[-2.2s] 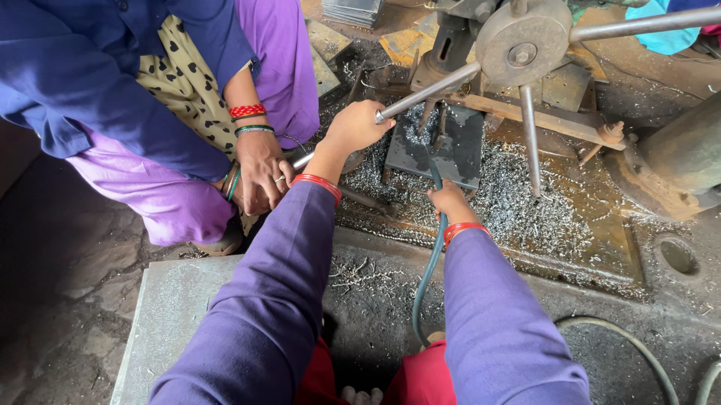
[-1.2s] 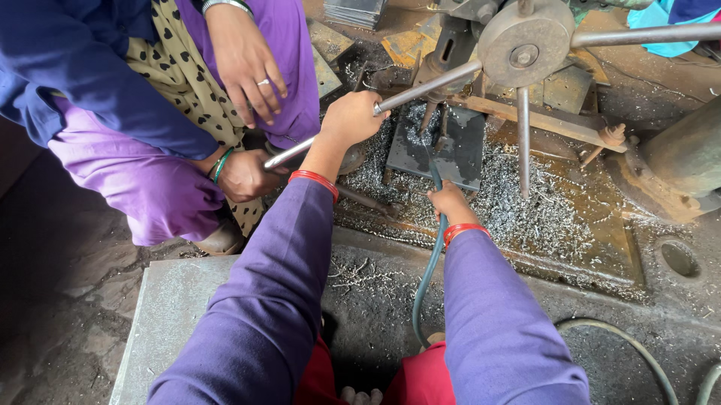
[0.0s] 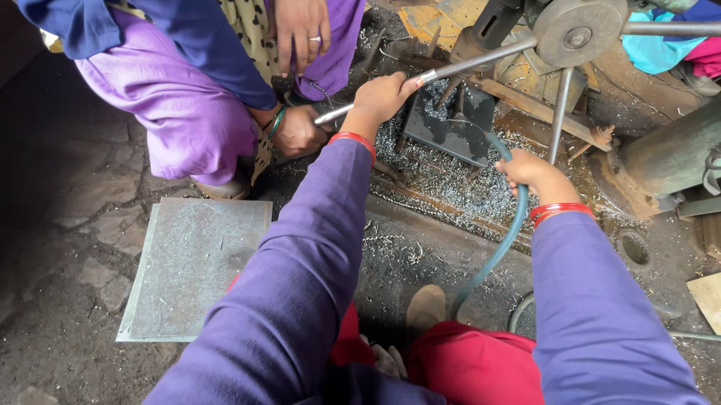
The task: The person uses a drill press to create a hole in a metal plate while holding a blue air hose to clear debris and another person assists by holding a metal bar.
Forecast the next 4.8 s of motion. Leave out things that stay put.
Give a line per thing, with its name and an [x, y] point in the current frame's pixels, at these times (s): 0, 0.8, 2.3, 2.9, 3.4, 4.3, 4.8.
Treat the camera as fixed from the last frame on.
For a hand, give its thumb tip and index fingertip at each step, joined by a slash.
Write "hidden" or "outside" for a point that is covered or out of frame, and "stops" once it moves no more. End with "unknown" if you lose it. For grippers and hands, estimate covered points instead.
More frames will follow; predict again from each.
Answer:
blue air hose: [517, 223] [502, 242] [496, 229] stops
spoked drill press feed wheel: [578, 34] [636, 85] stops
steel extension pipe: [374, 99] [403, 100] stops
left hand: [418, 81]/[399, 89] [426, 317]/[421, 314] [428, 297]/[424, 291] [426, 299]/[419, 287] stops
right hand: [496, 165]/[502, 168] [489, 181]/[492, 182] [485, 172]/[490, 172] stops

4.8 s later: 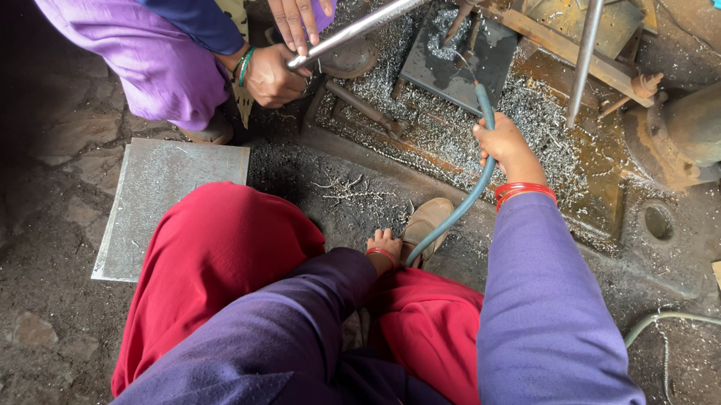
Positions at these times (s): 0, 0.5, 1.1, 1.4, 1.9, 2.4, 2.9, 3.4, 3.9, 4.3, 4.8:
blue air hose: [479, 190] [479, 191] [478, 191] [477, 191] [478, 191] [478, 188] [480, 193] [464, 190] [448, 185] [439, 190] [439, 194]
spoked drill press feed wheel: [593, 17] [593, 17] [593, 17] [593, 17] [593, 17] [593, 17] [593, 17] outside outside outside outside
steel extension pipe: [356, 28] [356, 28] [356, 28] [356, 28] [356, 28] [356, 28] [356, 28] [351, 47] [364, 48] [375, 49] [372, 52]
left hand: [404, 262]/[398, 244] [399, 255]/[400, 246] [405, 265]/[397, 252] [402, 264]/[399, 244] [406, 256]/[403, 246] [406, 262]/[401, 251] [417, 201]/[416, 193] [439, 18]/[420, 10] [450, 22]/[434, 27] stops
right hand: [472, 129]/[478, 126] [473, 128]/[478, 128] [473, 129]/[479, 126] [472, 130]/[478, 128] [473, 128]/[479, 126] [472, 130]/[478, 127] [475, 130]/[481, 130] [460, 127]/[465, 126] [448, 118]/[456, 118] stops

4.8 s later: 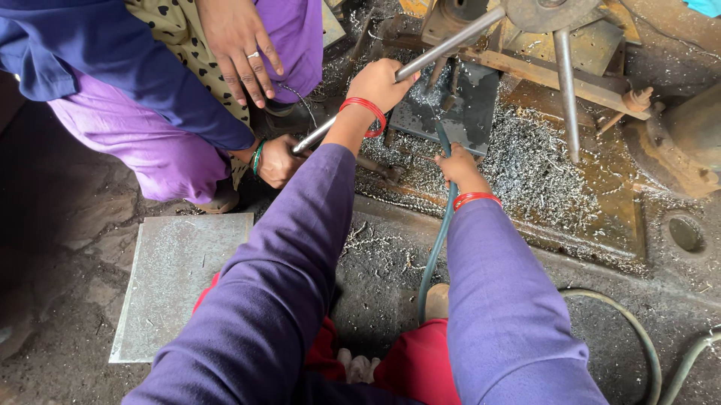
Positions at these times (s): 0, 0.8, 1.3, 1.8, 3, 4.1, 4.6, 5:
steel extension pipe: [346, 114] [349, 114] [349, 117] [350, 119] [355, 121] [360, 126] [366, 130] [377, 135]
left hand: [417, 77]/[404, 82] [421, 79]/[405, 88] [420, 80]/[405, 91] [420, 81]/[406, 90] [423, 83]/[410, 94] [425, 87]/[412, 97] [427, 90]/[419, 98] [435, 96]/[423, 107]
right hand: [436, 157]/[445, 157] [438, 158]/[447, 157] [439, 158]/[448, 158] [439, 158]/[448, 158] [439, 158]/[448, 157] [442, 162]/[463, 152] [441, 164]/[450, 154] [443, 162]/[459, 150]

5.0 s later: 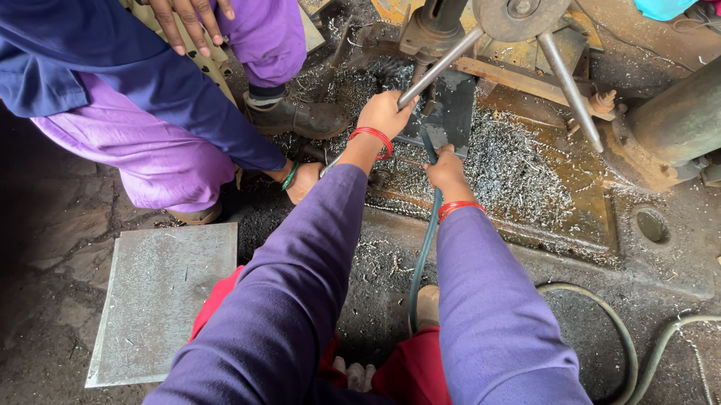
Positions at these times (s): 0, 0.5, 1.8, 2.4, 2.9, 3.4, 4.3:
blue air hose: [429, 235] [429, 237] [428, 219] [413, 217] [418, 218] [420, 219] [425, 229]
left hand: [415, 100]/[404, 111] [421, 106]/[409, 113] [423, 210]/[434, 228] [401, 166]/[415, 173] [411, 163]/[423, 171] [414, 163]/[426, 173] [425, 170]/[436, 183]
right hand: [425, 164]/[440, 152] [426, 165]/[442, 154] [420, 161]/[421, 154] [420, 193]/[416, 198] [422, 198]/[419, 196] [424, 200]/[421, 197] [438, 195]/[432, 195]

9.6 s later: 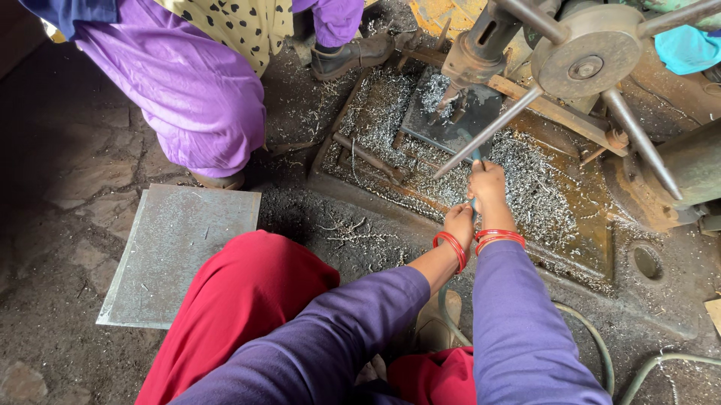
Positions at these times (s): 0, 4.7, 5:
blue air hose: [465, 231] [516, 261] [506, 257]
left hand: [469, 205]/[476, 204] [407, 36]/[382, 23] [410, 41]/[382, 25]
right hand: [474, 160]/[471, 172] [510, 214]/[510, 219] [497, 208]/[502, 217]

